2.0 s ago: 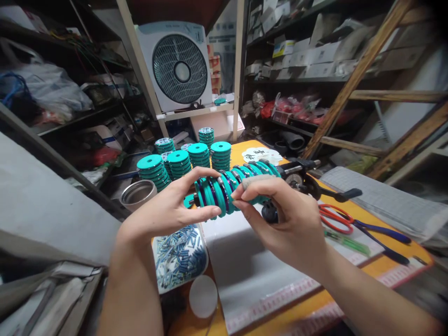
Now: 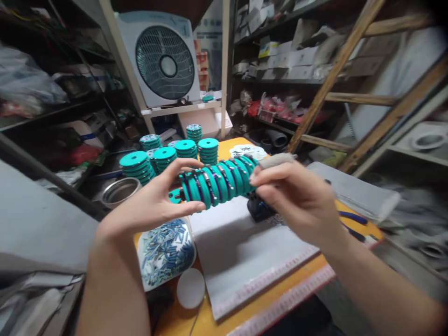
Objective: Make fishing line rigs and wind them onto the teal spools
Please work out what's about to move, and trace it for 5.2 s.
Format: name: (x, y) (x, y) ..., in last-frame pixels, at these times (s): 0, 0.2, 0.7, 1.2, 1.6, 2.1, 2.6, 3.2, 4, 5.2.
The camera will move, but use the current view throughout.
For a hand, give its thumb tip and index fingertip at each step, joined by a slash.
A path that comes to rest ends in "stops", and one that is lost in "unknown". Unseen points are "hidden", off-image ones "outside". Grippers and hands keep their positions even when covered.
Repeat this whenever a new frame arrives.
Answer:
left hand: (205, 204)/(204, 168) (204, 208)/(202, 168) (200, 207)/(198, 164) (198, 210)/(198, 171) (198, 212)/(199, 174) (198, 212)/(197, 173) (197, 213)/(197, 176) (197, 214)/(196, 175) (197, 213)/(197, 177) (199, 205)/(193, 169)
right hand: (257, 190)/(255, 186) (294, 215)/(292, 217) (291, 226)/(292, 230) (275, 212)/(272, 209) (213, 190)/(204, 196) (217, 196)/(205, 202) (211, 189)/(205, 196) (210, 191)/(205, 199) (212, 204)/(198, 209) (296, 230)/(294, 232)

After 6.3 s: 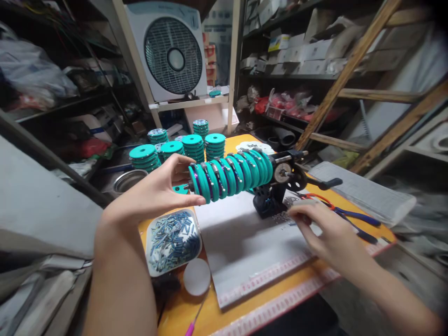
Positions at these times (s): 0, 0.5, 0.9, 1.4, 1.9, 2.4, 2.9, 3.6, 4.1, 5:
row of teal spools on a spindle: (230, 175) (227, 176) (226, 175) (224, 178) (220, 185) (219, 184) (228, 177) stops
left hand: (207, 199)/(198, 166) (206, 202)/(200, 170) (203, 202)/(200, 168) (200, 204)/(200, 166) (202, 204)/(195, 175) (199, 205)/(196, 174) (203, 205)/(195, 172) (225, 184)/(220, 154) (220, 186)/(217, 150) (217, 184)/(225, 162)
right hand: (295, 217)/(290, 216) (210, 162)/(198, 161) (206, 164)/(198, 167) (203, 165)/(192, 165) (206, 172)/(192, 183) (207, 179)/(197, 183) (237, 157)/(219, 147) (268, 186)/(264, 171) (268, 179)/(265, 155) (276, 186)/(268, 170)

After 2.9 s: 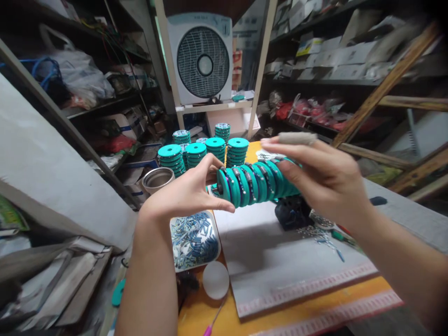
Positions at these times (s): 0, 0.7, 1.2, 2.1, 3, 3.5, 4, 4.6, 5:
left hand: (236, 208)/(229, 174) (260, 189)/(254, 157) (253, 190)/(251, 154) (250, 188)/(259, 167) (246, 194)/(264, 177) (247, 195)/(265, 180) (262, 189)/(269, 173) (257, 177)/(265, 166) (257, 177)/(264, 167)
right hand: (279, 163)/(262, 151) (303, 195)/(303, 179) (305, 188)/(304, 163) (312, 197)/(307, 179) (314, 197)/(306, 187) stops

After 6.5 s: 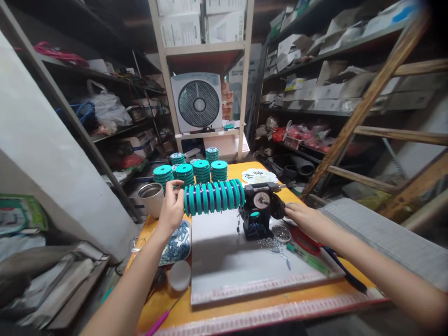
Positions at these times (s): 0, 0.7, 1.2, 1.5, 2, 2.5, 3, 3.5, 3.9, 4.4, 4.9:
black winder crank handle: (286, 211) (291, 216) (302, 218) (302, 218) (302, 218) (302, 218) (302, 218) (302, 218) hidden hidden hidden
left hand: (186, 188)/(183, 186) (178, 196)/(168, 187) (241, 204)/(248, 186) (240, 185)/(241, 175) (241, 182)/(236, 180) (241, 207)/(243, 184) (239, 201)/(238, 180) stops
right hand: (294, 216)/(284, 218) (303, 224)/(287, 220) (283, 254)/(281, 256) (276, 248)/(276, 252) (261, 210)/(254, 210) (240, 175)/(240, 177) (257, 188)/(252, 187) (249, 192)/(251, 188) (254, 190)/(254, 192) (252, 198)/(247, 203) (244, 194)/(251, 194)

